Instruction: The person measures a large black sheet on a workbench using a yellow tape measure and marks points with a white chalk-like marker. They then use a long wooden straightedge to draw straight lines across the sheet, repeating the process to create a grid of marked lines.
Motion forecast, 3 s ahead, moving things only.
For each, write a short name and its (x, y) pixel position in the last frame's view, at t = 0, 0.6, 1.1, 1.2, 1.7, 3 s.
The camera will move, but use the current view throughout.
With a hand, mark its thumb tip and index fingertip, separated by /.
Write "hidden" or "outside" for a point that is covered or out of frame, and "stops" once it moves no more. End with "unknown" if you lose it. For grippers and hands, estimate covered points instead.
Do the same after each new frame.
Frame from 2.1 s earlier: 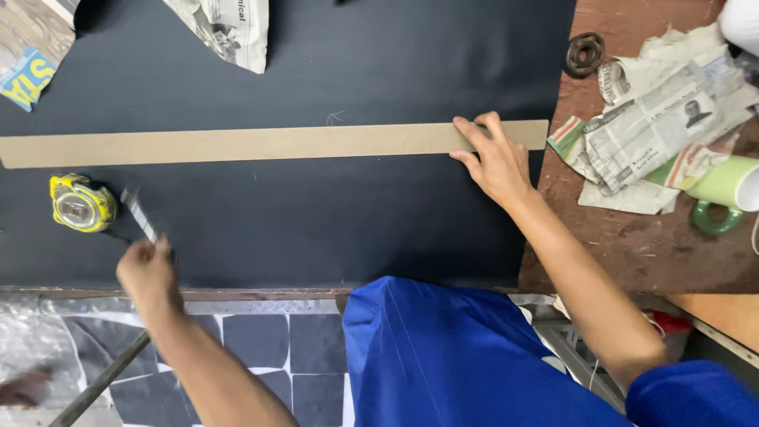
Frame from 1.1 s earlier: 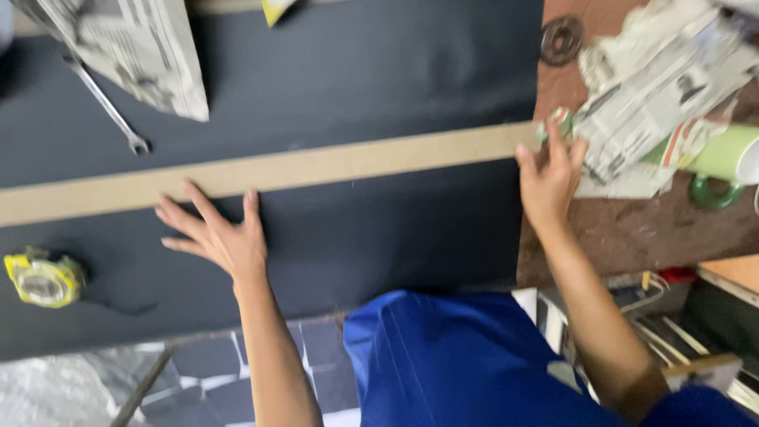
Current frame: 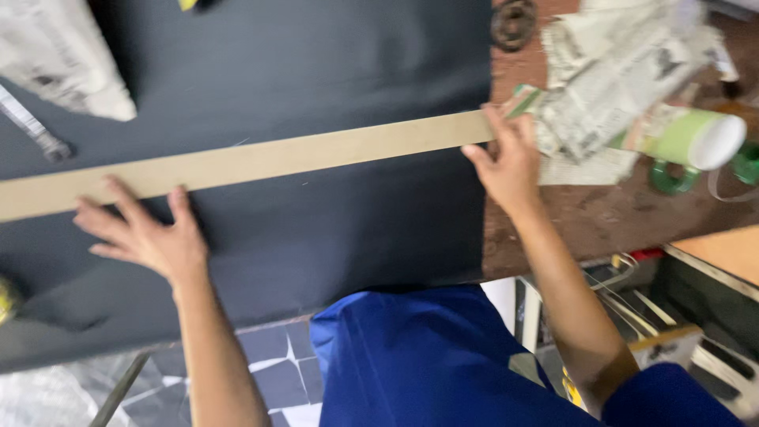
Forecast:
long wooden straightedge: (237, 164) (208, 146) (206, 145) (213, 144) (225, 135) (200, 143)
left hand: (182, 189)/(104, 181) (141, 185)/(60, 173) (134, 177)/(53, 168) (134, 180)/(51, 167) (143, 180)/(56, 168) (123, 166)/(42, 165)
right hand: (473, 146)/(492, 109) (457, 121)/(473, 79) (462, 107)/(469, 85) (464, 99)/(474, 87) (475, 97)/(479, 77) (468, 101)/(473, 87)

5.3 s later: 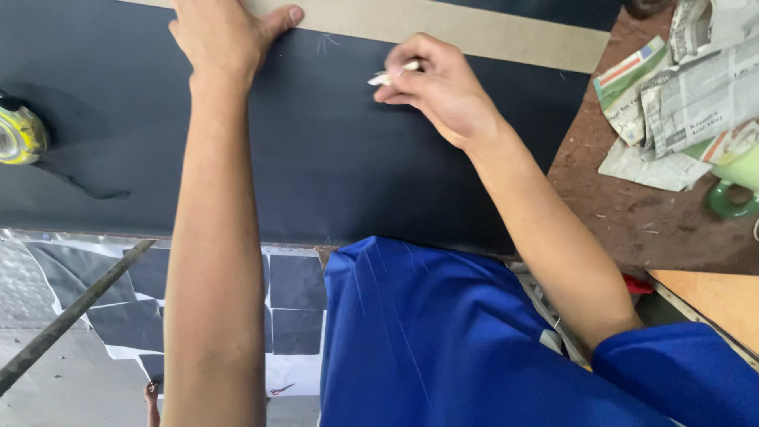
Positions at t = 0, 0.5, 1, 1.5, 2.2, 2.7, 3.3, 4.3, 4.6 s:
long wooden straightedge: (338, 15) (366, 16) (391, 16) (343, 8) (331, 7) outside outside (447, 153) (454, 186)
white chalk marker: (391, 75) (580, 18) (630, 20) (408, 43) (516, 57) (603, 70) outside (453, 316) (430, 308)
right hand: (394, 69)/(391, 66) (606, 13)/(595, 21) (637, 36)/(642, 19) (417, 61)/(414, 44) (527, 67)/(523, 58) (617, 91)/(610, 70) (438, 48)/outside (442, 314)/(440, 318) (422, 301)/(422, 305)

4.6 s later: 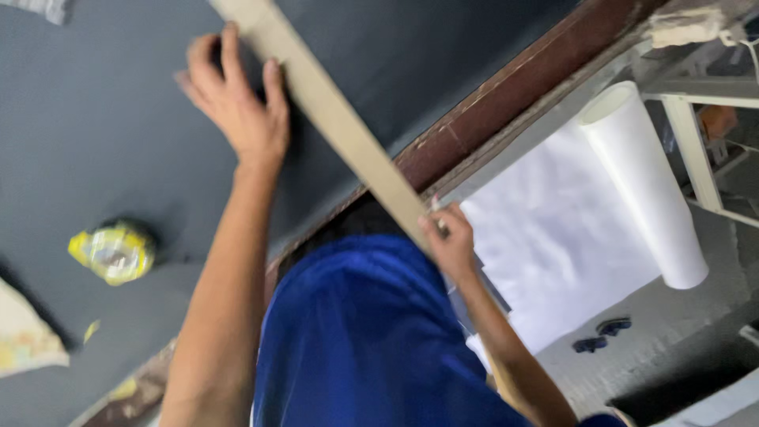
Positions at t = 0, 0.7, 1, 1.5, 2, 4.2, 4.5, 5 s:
long wooden straightedge: (314, 95) (306, 83) (274, 55) (288, 63) (298, 64) (290, 74) (293, 80) (238, 37)
white chalk marker: (438, 217) (447, 200) (445, 198) (445, 200) (447, 203) hidden (405, 161) (433, 173)
left hand: (275, 63)/(231, 24) (263, 59)/(224, 22) (257, 68)/(218, 29) (268, 64)/(239, 24) (280, 59)/(254, 20) (280, 45)/(247, 1) (275, 37)/outside (260, 35)/outside
right hand: (422, 218)/(428, 220) (431, 204)/(438, 202) (427, 201)/(434, 199) (426, 202)/(433, 200) (427, 203)/(435, 203) (305, 11)/(310, 14) (417, 160)/(406, 148) (410, 210)/(428, 177)

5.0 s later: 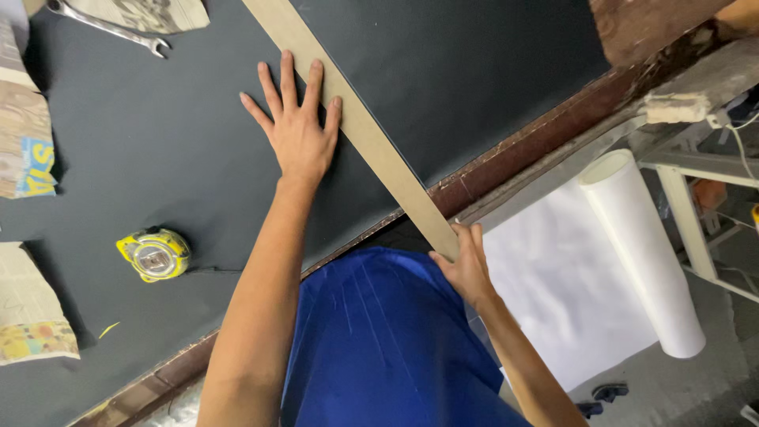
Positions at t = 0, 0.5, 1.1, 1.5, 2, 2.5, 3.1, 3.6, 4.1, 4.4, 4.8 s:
long wooden straightedge: (338, 101) outside outside (373, 64) stops
yellow tape measure: (154, 254) (178, 248) (234, 322) (328, 329) (348, 346) (345, 391) (297, 359) (260, 401) (265, 328) (293, 288) (323, 256)
white chalk marker: (458, 224) (555, 7) outside (359, 226) hidden hidden hidden (358, 171) hidden hidden hidden
left hand: (337, 98)/(314, 58) (235, 224)/(163, 214) (239, 335)/(232, 290) (379, 306)/(321, 266) (388, 299)/(348, 279) (374, 326)/(376, 316) (305, 323)/(308, 311) (296, 347)/(300, 333) (296, 296)/(288, 291) (312, 272)/(302, 263) (332, 243)/(323, 245)
right hand: (435, 256)/(453, 227) (512, 69)/(538, 20) outside (362, 245)/(356, 246) (372, 291)/(377, 288) (227, 208)/(229, 208) (209, 163)/(208, 160) (311, 152)/(289, 138) (469, 191)/(470, 172) (495, 161)/(500, 151) (543, 101)/(551, 94)

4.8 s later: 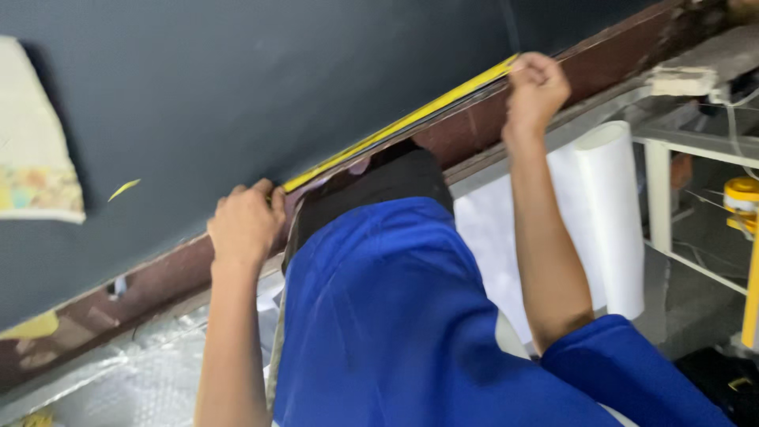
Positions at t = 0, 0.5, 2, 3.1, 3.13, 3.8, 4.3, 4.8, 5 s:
yellow tape measure: (268, 199) (248, 202) (227, 196) (231, 195) (231, 195) (151, 54) (145, 31) (127, 44) (111, 51)
white chalk marker: hidden (514, 104) (317, 165) (325, 177) (325, 178) (453, 66) outside outside outside
left hand: (281, 191)/(271, 194) (255, 191)/(249, 194) (246, 179)/(241, 182) (250, 178)/(247, 179) (251, 177)/(247, 179) (172, 37)/(163, 40) (165, 15)/(154, 17) (141, 33)/(136, 42) (124, 40)/(124, 50)
right hand: (513, 68)/(521, 61) (520, 52)/(524, 50) (319, 170)/(318, 161) (327, 177)/(327, 175) (331, 176)/(331, 174) (459, 41)/(454, 63) outside outside (299, 5)/outside

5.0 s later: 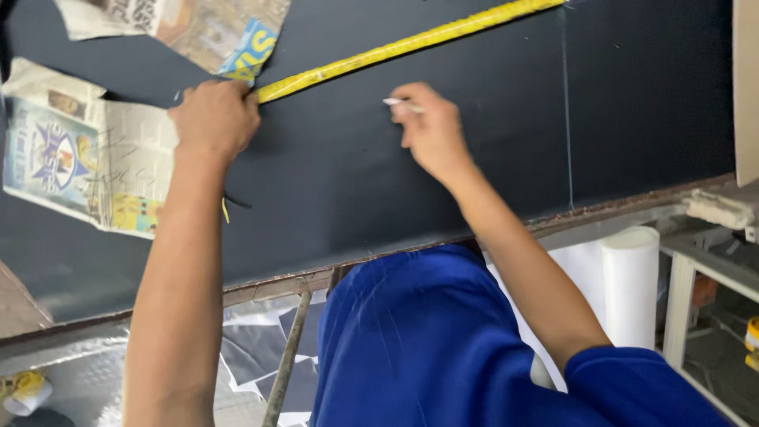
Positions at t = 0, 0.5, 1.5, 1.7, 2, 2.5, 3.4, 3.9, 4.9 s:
yellow tape measure: (235, 103) (236, 111) (240, 117) (245, 132) (301, 258) (354, 321) (370, 306) (369, 308) (365, 316)
white chalk marker: (402, 104) (337, 101) (348, 148) (351, 157) (438, 155) hidden hidden hidden (296, 106)
left hand: (249, 99)/(244, 102) (251, 104)/(246, 104) (250, 110)/(251, 110) (259, 119)/(259, 118) (309, 247)/(309, 253) (352, 299)/(357, 294) (360, 290)/(365, 282) (358, 292)/(362, 283) (355, 303)/(357, 297)
right hand: (402, 109)/(397, 100) (331, 103)/(332, 93) (321, 110)/(330, 113) (359, 154)/(351, 146) (437, 135)/(423, 130) (322, 198)/(328, 200) (309, 120)/(313, 119) (308, 115)/(315, 116) (300, 112)/(297, 105)

